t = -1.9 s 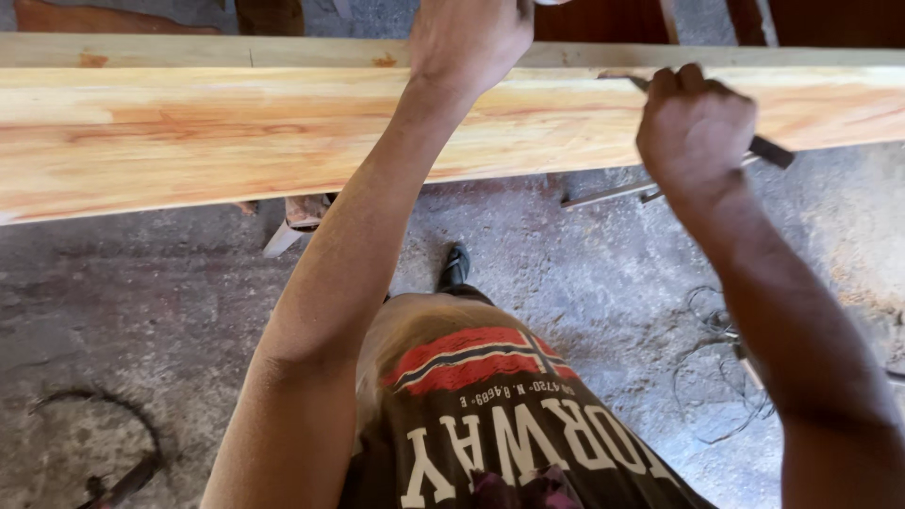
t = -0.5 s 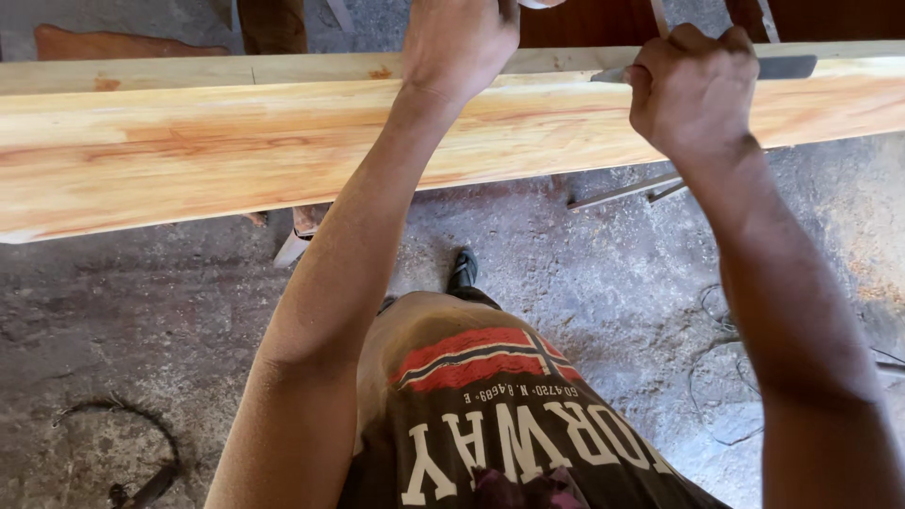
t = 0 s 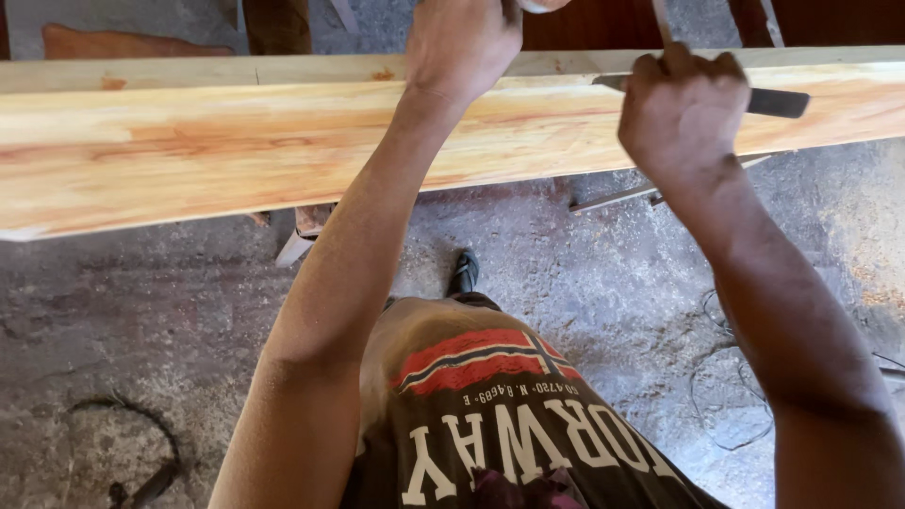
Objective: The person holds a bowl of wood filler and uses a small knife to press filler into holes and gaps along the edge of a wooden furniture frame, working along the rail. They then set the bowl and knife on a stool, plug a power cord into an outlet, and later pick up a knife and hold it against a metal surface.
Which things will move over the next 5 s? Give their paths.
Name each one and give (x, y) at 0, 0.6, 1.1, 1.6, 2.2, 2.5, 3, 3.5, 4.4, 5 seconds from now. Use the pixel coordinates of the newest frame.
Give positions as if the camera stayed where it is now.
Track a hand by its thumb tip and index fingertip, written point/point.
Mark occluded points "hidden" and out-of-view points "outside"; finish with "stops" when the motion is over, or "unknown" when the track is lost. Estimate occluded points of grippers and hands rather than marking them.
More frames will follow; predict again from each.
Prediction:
round handled bowl of orange wood filler: (543, 4) (545, 5) (542, 2) outside outside outside outside outside outside outside
small flat metal knife: (703, 95) (693, 95) (702, 102) (614, 127) (612, 108) (616, 106) (622, 111) (688, 112) (630, 120) (615, 115)
left hand: outside (511, 1)/(497, 4) (507, 1)/outside outside outside outside outside outside outside outside
right hand: (665, 76)/(673, 92) (662, 76)/(660, 88) (653, 85)/(662, 103) (617, 127)/(624, 117) (614, 113)/(619, 106) (622, 111)/(627, 104) (628, 115)/(631, 107) (630, 129)/(627, 110) (612, 127)/(624, 108) (611, 128)/(623, 110)

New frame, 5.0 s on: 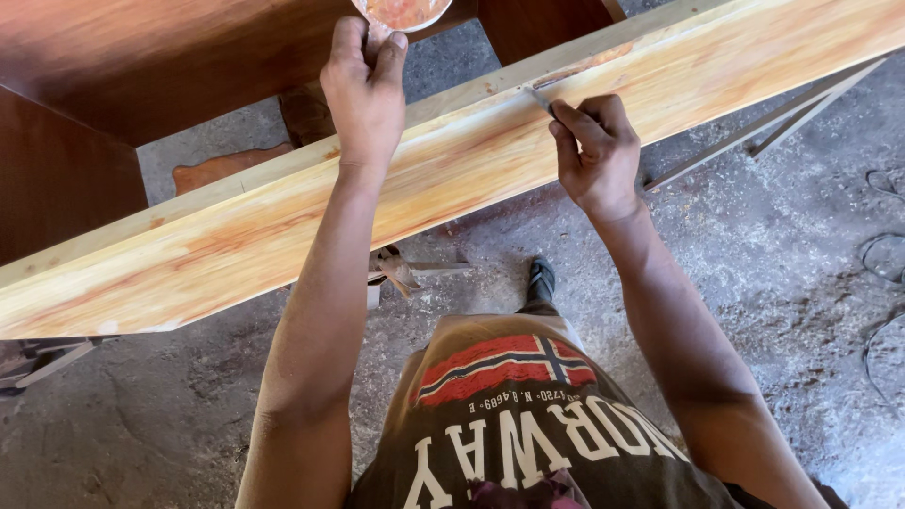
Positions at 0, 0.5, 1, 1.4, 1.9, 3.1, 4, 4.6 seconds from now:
round handled bowl of orange wood filler: (403, 9) (405, 17) (405, 21) (405, 33) (403, 19) (409, 19) (417, 20) (344, 275)
small flat metal knife: (552, 110) (555, 111) (554, 114) (560, 108) (550, 136) (631, 71) (683, 58) (546, 240)
left hand: (397, 35)/(379, 52) (397, 33)/(379, 45) (396, 42)/(376, 50) (403, 38)/(388, 49) (395, 40)/(374, 54) (393, 36)/(375, 50) (395, 38)/(378, 43) (356, 317)/(346, 321)
right hand: (555, 122)/(556, 103) (558, 121)/(560, 103) (556, 118)/(555, 106) (572, 123)/(570, 126) (548, 124)/(540, 120) (597, 77)/(579, 73) (627, 51)/(608, 56) (540, 238)/(540, 233)

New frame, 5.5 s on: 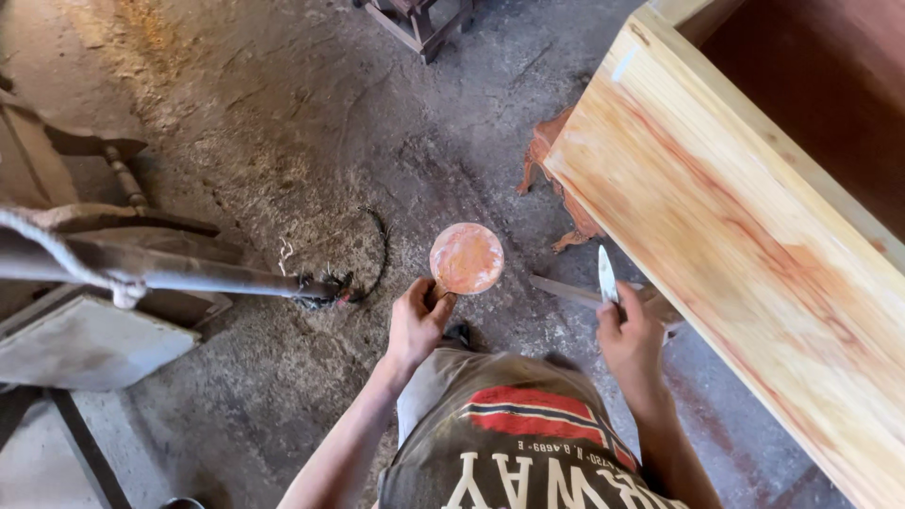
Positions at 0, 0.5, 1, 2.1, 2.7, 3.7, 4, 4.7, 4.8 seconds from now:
round handled bowl of orange wood filler: (467, 259) (482, 144) (517, 36) outside outside hidden hidden hidden hidden
small flat metal knife: (611, 293) (653, 169) (753, 39) outside outside hidden hidden hidden hidden
left hand: (452, 294)/(442, 293) (461, 176)/(454, 179) (487, 63)/(478, 67) outside outside outside outside outside outside
right hand: (609, 302)/(616, 283) (651, 175)/(659, 158) (762, 53)/(771, 28) outside outside outside outside outside outside

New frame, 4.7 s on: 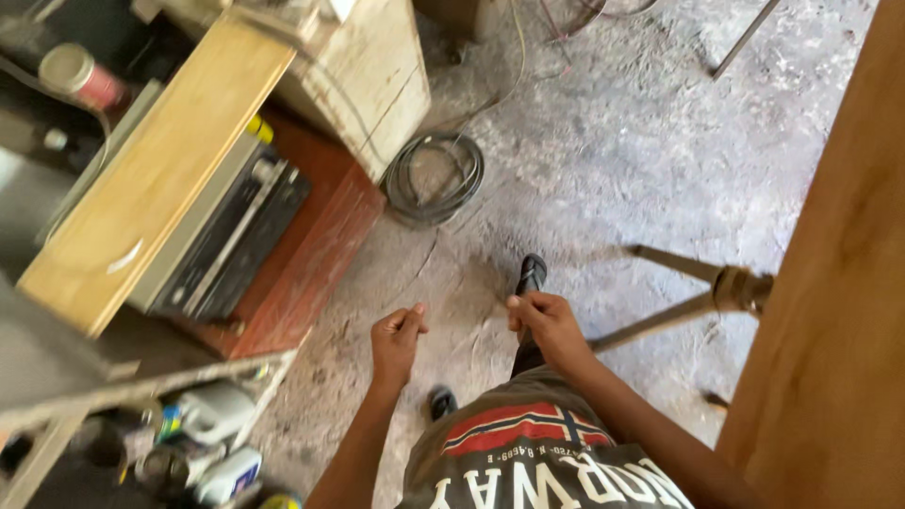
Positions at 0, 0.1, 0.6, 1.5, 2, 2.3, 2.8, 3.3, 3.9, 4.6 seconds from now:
long air hose with metal nozzle: (591, 14) (591, 14) (591, 14) (584, 94) (564, 106) (532, 69) (632, 115) (871, 106) outside outside
left hand: (426, 305)/(428, 322) (463, 246)/(463, 236) (529, 57)/(521, 47) (546, 2)/outside (506, 9)/outside outside (641, 13)/outside outside outside outside
right hand: (509, 300)/(514, 320) (540, 233)/(547, 245) (618, 22)/(622, 41) (564, 21)/(564, 18) outside (628, 56)/(623, 57) (853, 38)/(842, 54) outside outside outside

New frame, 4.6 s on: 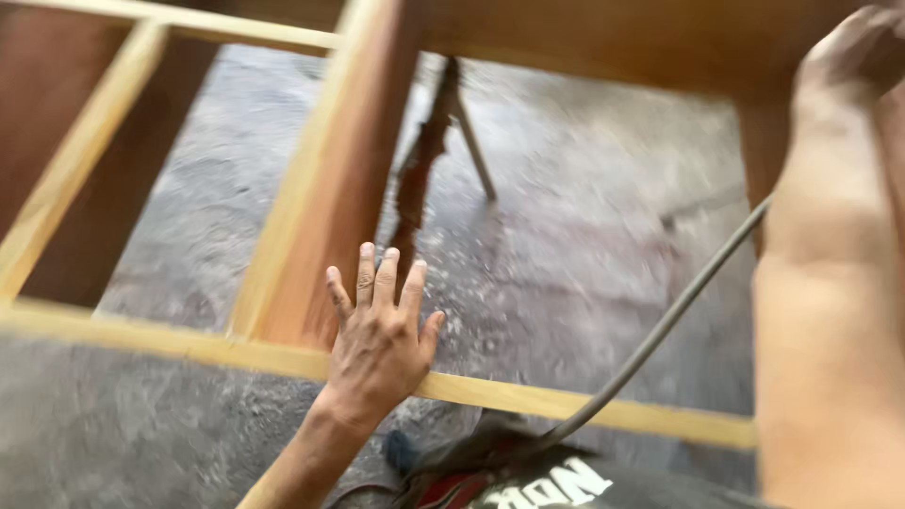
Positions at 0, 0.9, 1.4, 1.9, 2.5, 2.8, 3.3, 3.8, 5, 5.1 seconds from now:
long air hose with metal nozzle: (665, 325) (380, 277) (265, 274) (332, 240) (271, 317) (357, 384) outside outside outside outside
left hand: (444, 314)/(423, 260) (183, 232)/(154, 217) (188, 244)/(182, 238) (218, 237)/(196, 235) (207, 238)/(210, 239) (135, 227)/(100, 213) (567, 376)/(553, 324) outside outside outside
right hand: (799, 30)/(809, 31) (175, 56)/(178, 54) (55, 4)/(72, 10) (267, 52)/(284, 53) (321, 210)/(337, 204) (148, 257)/(165, 257) (818, 385)/(805, 358) outside outside outside

